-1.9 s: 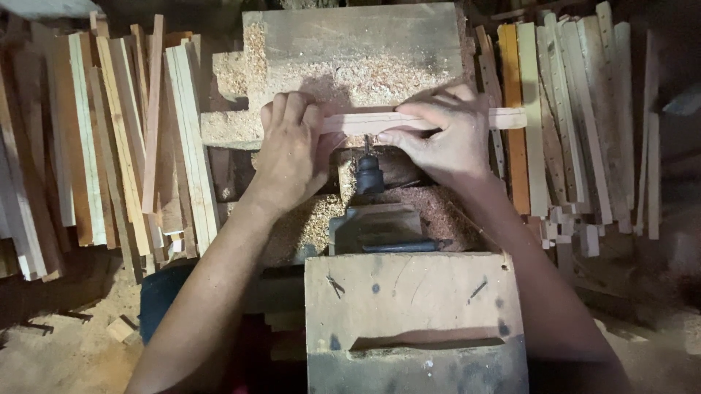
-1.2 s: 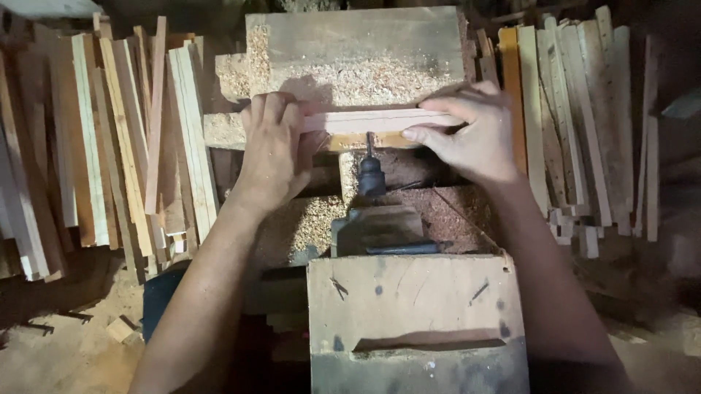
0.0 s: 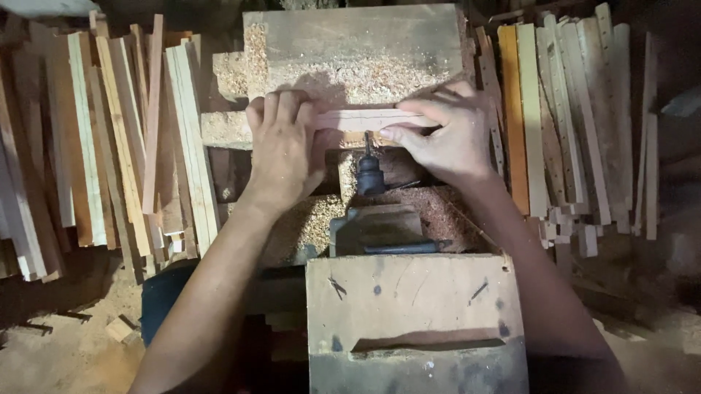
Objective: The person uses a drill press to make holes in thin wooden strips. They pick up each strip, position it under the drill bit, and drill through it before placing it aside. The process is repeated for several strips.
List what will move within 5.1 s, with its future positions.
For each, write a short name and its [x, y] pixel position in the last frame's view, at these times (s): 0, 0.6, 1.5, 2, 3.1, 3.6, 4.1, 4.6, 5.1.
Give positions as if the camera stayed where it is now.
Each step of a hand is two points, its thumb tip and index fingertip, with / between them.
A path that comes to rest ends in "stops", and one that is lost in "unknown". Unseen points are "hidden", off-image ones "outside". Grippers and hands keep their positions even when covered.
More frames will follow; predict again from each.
pale wooden strip with pencil lines: [370, 119] [366, 129] [339, 127] [327, 121] [304, 123] [303, 128] [281, 122] [279, 129] [258, 123]
right hand: [387, 132]/[401, 107] [387, 142]/[402, 116] [391, 138]/[404, 115] [399, 132]/[407, 109] [389, 131]/[396, 110] [392, 137]/[398, 115] [388, 131]/[393, 108] [389, 138]/[391, 114] [381, 132]/[379, 110]

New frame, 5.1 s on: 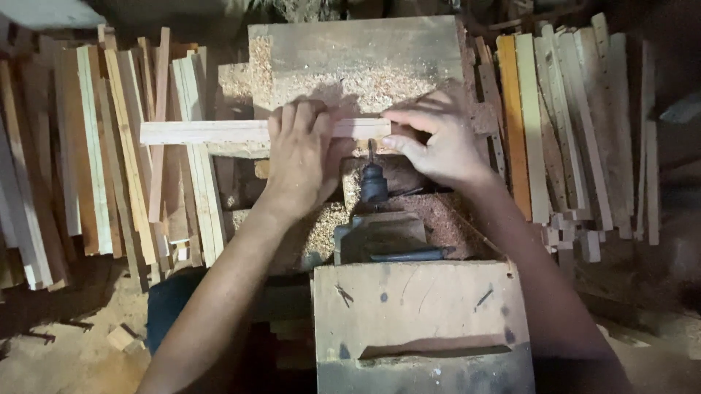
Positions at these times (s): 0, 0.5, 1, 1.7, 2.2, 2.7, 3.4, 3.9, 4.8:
pale wooden strip with pencil lines: [266, 131] [265, 139] [285, 115] [599, 46] [454, 98] [466, 120] [471, 126] [460, 122] [448, 129]
left hand: [341, 150]/[335, 128] [337, 151]/[332, 136] [317, 135]/[309, 111] [312, 110]/[305, 82] [306, 128]/[302, 99] [350, 140]/[352, 124] [357, 143]/[363, 132] [354, 151]/[348, 122] [345, 150]/[342, 132]
right hand: [385, 141]/[384, 119] [383, 147]/[382, 124] [398, 128]/[396, 104] [614, 36]/outside [424, 110]/[421, 83] [408, 140]/[423, 114] [418, 144]/[433, 119] [401, 134]/[417, 113] [392, 145]/[408, 121]

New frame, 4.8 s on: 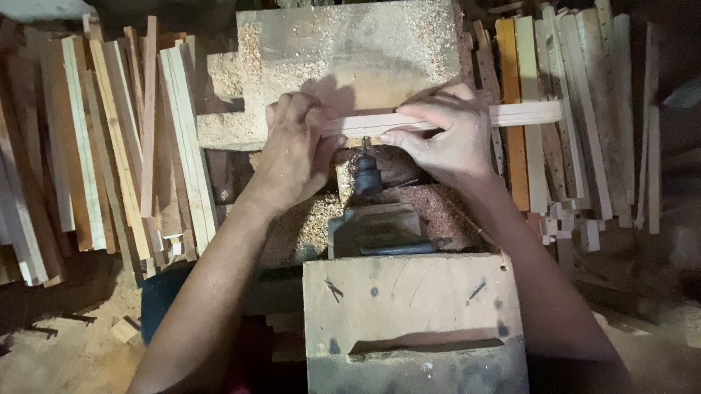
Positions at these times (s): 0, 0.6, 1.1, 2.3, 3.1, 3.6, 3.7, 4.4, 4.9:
pale wooden strip with pencil lines: [440, 119] [421, 116] [421, 121] [380, 113] [374, 127] [359, 121] [357, 121] [347, 114] [335, 125]
left hand: [336, 143]/[332, 125] [319, 144]/[314, 122] [317, 147]/[318, 126] [312, 169]/[308, 118] [329, 146]/[322, 127] [327, 138]/[319, 119] [330, 138]/[319, 119] [312, 136]/[311, 112] [321, 148]/[318, 123]
right hand: [384, 137]/[400, 112] [399, 131]/[413, 104] [402, 134]/[416, 106] [404, 130]/[417, 96] [403, 140]/[420, 108] [400, 136]/[414, 105] [398, 136]/[411, 106] [402, 128]/[418, 92] [397, 136]/[405, 113]

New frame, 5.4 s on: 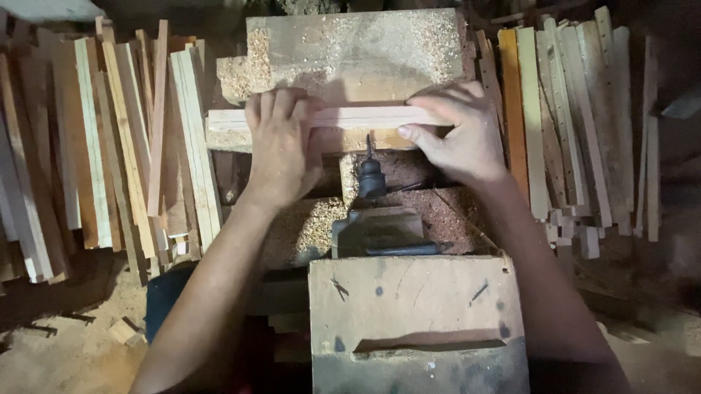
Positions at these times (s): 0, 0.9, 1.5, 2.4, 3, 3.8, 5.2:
pale wooden strip with pencil lines: [332, 117] [322, 127] [300, 127] [283, 122] [280, 131] [262, 129] [606, 117]
left hand: [321, 139]/[319, 117] [332, 144]/[320, 126] [331, 143]/[324, 122] [337, 138]/[329, 115] [330, 146]/[326, 127] [335, 137]/[326, 119] [572, 110]/[584, 95]
right hand: [401, 129]/[409, 105] [395, 137]/[404, 112] [391, 134]/[398, 112] [394, 129]/[396, 108] [393, 138]/[396, 116] [386, 133]/[384, 111] [624, 172]/[612, 161]

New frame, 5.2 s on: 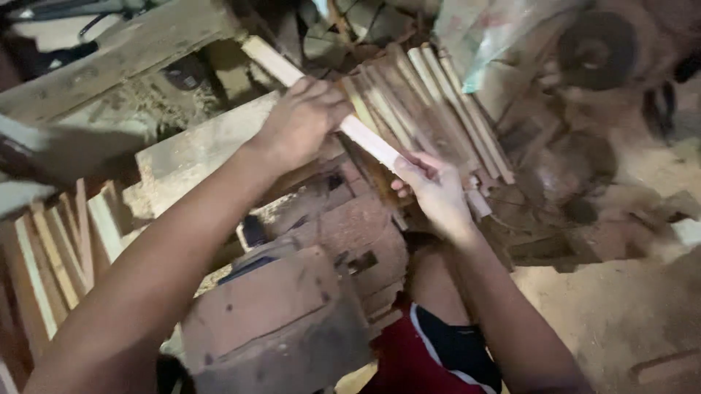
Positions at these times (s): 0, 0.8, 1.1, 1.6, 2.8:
thin pinkish-orange wooden strip: [84, 232] [86, 263] [87, 273] [83, 285] [307, 164]
left hand: [337, 138]/[332, 129] [119, 215]/[119, 212] [111, 316]/[102, 321] [63, 357]/[74, 349] [236, 202]/[232, 199]
right hand: [396, 161]/[395, 155] [297, 190]/[296, 182] [120, 266]/[95, 258] [80, 301]/[69, 295] [270, 189]/[274, 175]

